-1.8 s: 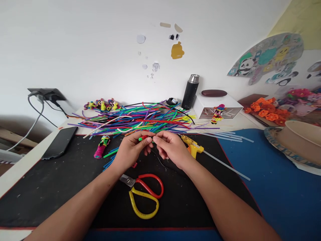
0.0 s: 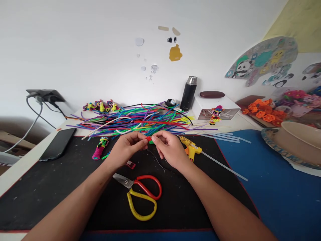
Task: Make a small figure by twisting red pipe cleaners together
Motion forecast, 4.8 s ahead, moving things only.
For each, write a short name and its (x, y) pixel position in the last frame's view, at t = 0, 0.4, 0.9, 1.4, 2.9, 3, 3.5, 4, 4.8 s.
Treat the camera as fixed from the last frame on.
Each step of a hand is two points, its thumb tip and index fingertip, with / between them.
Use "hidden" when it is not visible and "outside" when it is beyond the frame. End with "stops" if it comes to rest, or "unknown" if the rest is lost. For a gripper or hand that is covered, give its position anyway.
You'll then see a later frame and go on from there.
left hand: (151, 140)/(148, 144) (151, 141)/(151, 144) (151, 142)/(151, 145) (151, 143)/(151, 146) (151, 141)/(149, 147) (151, 140)/(149, 146) (152, 142)/(150, 138) (149, 139)/(147, 140) (150, 140)/(149, 141)

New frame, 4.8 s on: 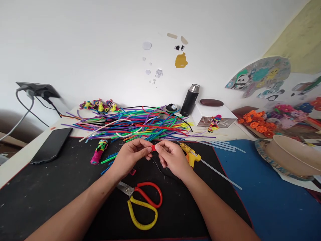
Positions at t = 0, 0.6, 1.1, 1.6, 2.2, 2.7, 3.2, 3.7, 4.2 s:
left hand: (155, 148)/(152, 148) (156, 150)/(154, 150) (154, 150)/(151, 146) (151, 145)/(149, 148) (153, 148)/(151, 151) (155, 148)/(151, 153) stops

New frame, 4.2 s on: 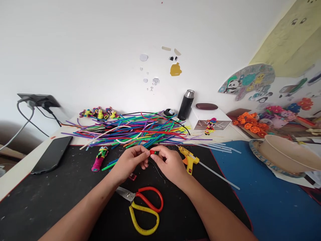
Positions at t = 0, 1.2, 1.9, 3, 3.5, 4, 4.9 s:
small red and green pipe cleaner figure: (152, 153) (157, 160) stops
long red pipe cleaner: hidden hidden hidden (155, 128) (152, 131) (149, 156) (168, 157)
left hand: (154, 153)/(149, 159) (133, 141)/(131, 141) (131, 140)/(128, 140) (149, 158)/(147, 158) (145, 147)/(144, 158) (131, 138)/(138, 138) (149, 148)/(151, 148)
right hand: (152, 155)/(150, 153) (158, 162)/(160, 159) (163, 143)/(163, 141) (163, 131)/(164, 132) (158, 132)/(160, 133) (143, 147)/(146, 153) (160, 135)/(156, 141)

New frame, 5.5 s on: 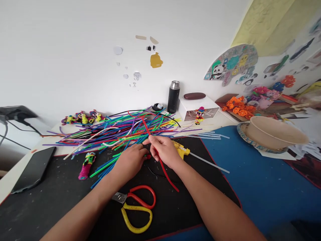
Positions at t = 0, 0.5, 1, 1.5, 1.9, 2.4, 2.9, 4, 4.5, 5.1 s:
small red and green pipe cleaner figure: (148, 157) (140, 145) (133, 137) (132, 136) (130, 135) (131, 137) (126, 135) stops
long red pipe cleaner: (159, 157) (160, 162) (161, 164) (160, 168) (160, 168) (160, 169) (160, 168) (160, 170) stops
left hand: (144, 156)/(148, 157) (142, 145)/(139, 145) (135, 139)/(135, 139) (134, 138)/(137, 134) (131, 137)/(134, 134) (131, 138)/(133, 135) (125, 136)/(127, 132) (125, 136)/(126, 133) (126, 137)/(129, 135) (125, 135)/(126, 133)
right hand: (149, 135)/(142, 144) (146, 139)/(142, 141) (144, 142)/(140, 147) (141, 149)/(140, 156) (140, 150)/(140, 157) (140, 152)/(140, 159) (140, 150)/(140, 157) (137, 154)/(141, 158) (136, 153)/(136, 158) (136, 153)/(139, 158)

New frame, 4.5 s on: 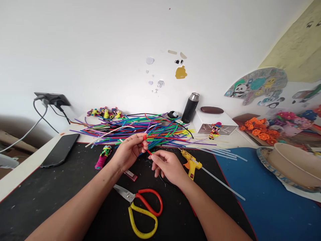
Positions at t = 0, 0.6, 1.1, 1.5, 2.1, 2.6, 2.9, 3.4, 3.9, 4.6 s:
small red and green pipe cleaner figure: (145, 137) (144, 136) (148, 138) (150, 141) (144, 136) (142, 134) (141, 134) (135, 129) stops
long red pipe cleaner: (172, 178) (170, 178) (170, 177) (170, 177) (169, 177) (166, 161) (165, 159) (163, 156) (165, 159) (164, 166)
left hand: (145, 138)/(147, 136) (143, 136)/(144, 134) (148, 138)/(150, 136) (151, 140)/(153, 137) (144, 136)/(147, 133) (141, 135)/(143, 135) (142, 135)/(144, 132) (134, 130)/(135, 127) (134, 131)/(134, 127) (136, 131)/(137, 128)
right hand: (151, 156)/(149, 160) (151, 155)/(152, 161) (153, 153)/(153, 159) (154, 152)/(154, 158) (151, 148)/(153, 154) (149, 141)/(150, 148) (142, 143)/(145, 151) (144, 140)/(149, 148) (144, 144)/(147, 145) (147, 143)/(150, 150)

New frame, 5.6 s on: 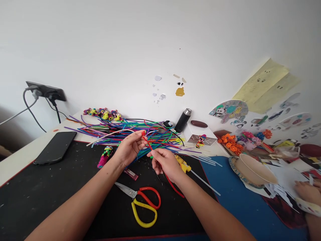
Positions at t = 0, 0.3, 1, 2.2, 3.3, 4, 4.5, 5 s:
small red and green pipe cleaner figure: (143, 133) (144, 134) (145, 136) (148, 137) (149, 140) (144, 137) (149, 142) (155, 146)
long red pipe cleaner: (161, 168) (162, 161) (162, 165) (161, 167) (155, 171) (155, 171) (166, 164) (165, 170)
left hand: (143, 134)/(144, 133) (142, 135)/(144, 133) (145, 136)/(146, 134) (147, 138)/(150, 135) (150, 138)/(151, 138) (144, 136)/(144, 135) (151, 141)/(148, 139) (157, 147)/(156, 145)
right hand: (151, 150)/(147, 157) (153, 149)/(152, 150) (154, 147)/(152, 153) (154, 149)/(152, 155) (149, 153)/(149, 159) (148, 155)/(147, 161) (158, 145)/(158, 149) (157, 146)/(156, 149)

